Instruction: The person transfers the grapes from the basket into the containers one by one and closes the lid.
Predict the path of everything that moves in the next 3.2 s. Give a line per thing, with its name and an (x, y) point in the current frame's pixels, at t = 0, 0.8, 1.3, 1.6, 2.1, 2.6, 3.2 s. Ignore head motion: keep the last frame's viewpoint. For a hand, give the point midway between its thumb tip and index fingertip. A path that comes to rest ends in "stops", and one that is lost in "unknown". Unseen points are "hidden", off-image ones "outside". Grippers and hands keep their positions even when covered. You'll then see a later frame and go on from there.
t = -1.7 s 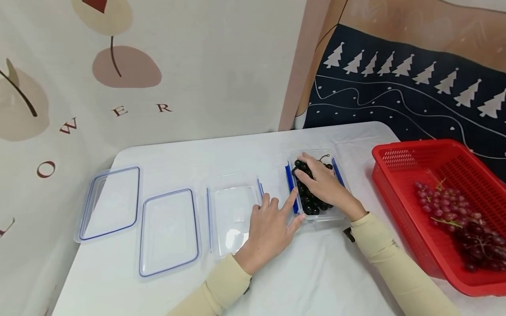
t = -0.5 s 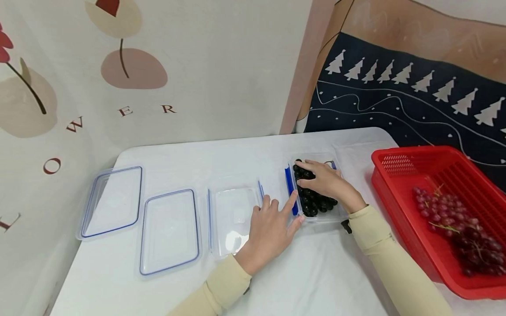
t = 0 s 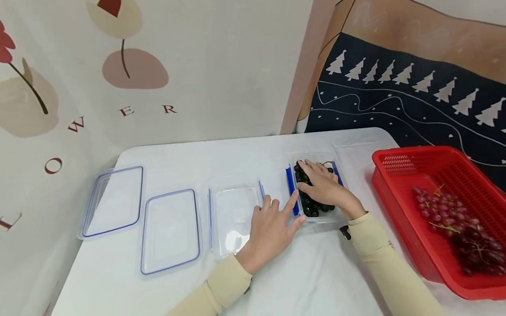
left hand: (295, 205) (296, 204) (295, 204) (295, 204) (289, 201) (262, 212) (238, 220)

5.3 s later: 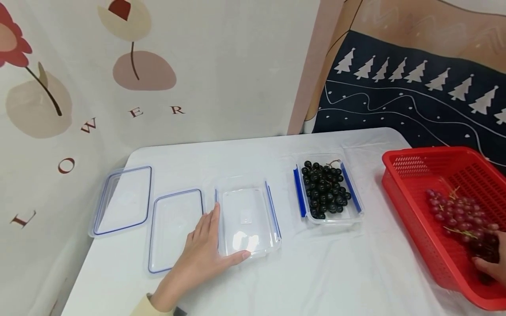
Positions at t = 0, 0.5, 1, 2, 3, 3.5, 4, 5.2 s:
bunch of dark red grapes: hidden hidden (488, 234) (415, 199) (293, 206) (259, 215) (245, 233) (245, 238)

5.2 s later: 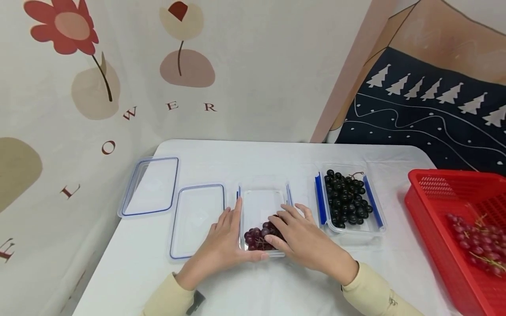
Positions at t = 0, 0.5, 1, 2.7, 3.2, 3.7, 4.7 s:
bunch of pink grapes: (475, 248) (475, 248) (475, 248) (475, 248) hidden hidden (463, 206)
right hand: (260, 229) (279, 222) (321, 222) (464, 236) unknown

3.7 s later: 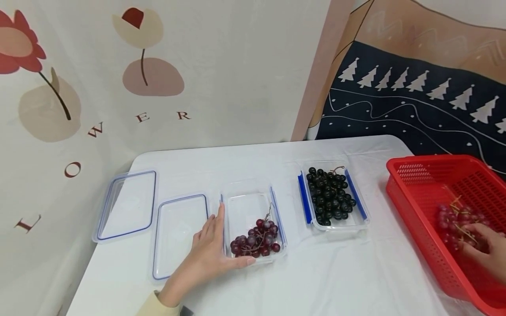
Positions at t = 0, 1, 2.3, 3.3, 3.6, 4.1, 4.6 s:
bunch of pink grapes: hidden (437, 195) (277, 204) (248, 229) (246, 218) (246, 214) (246, 226)

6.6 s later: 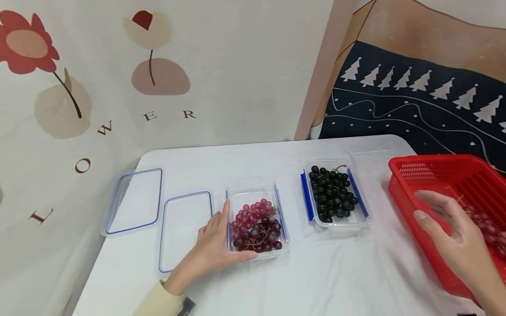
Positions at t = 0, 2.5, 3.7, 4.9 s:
bunch of pink grapes: (487, 227) (475, 221) (454, 188) (271, 182)
right hand: (412, 202) (489, 227) (484, 201) (285, 189)

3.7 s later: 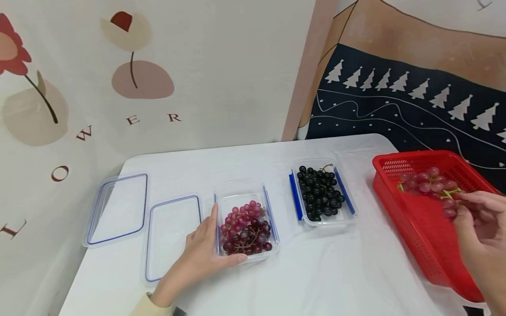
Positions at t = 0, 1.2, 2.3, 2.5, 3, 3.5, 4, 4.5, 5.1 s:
bunch of pink grapes: (432, 187) (264, 185) (237, 198) (237, 199) (234, 204) (235, 206) (239, 203) stops
right hand: (459, 197) (274, 191) (242, 193) (242, 192) (224, 201) (229, 206) (239, 224) (249, 226) (251, 227)

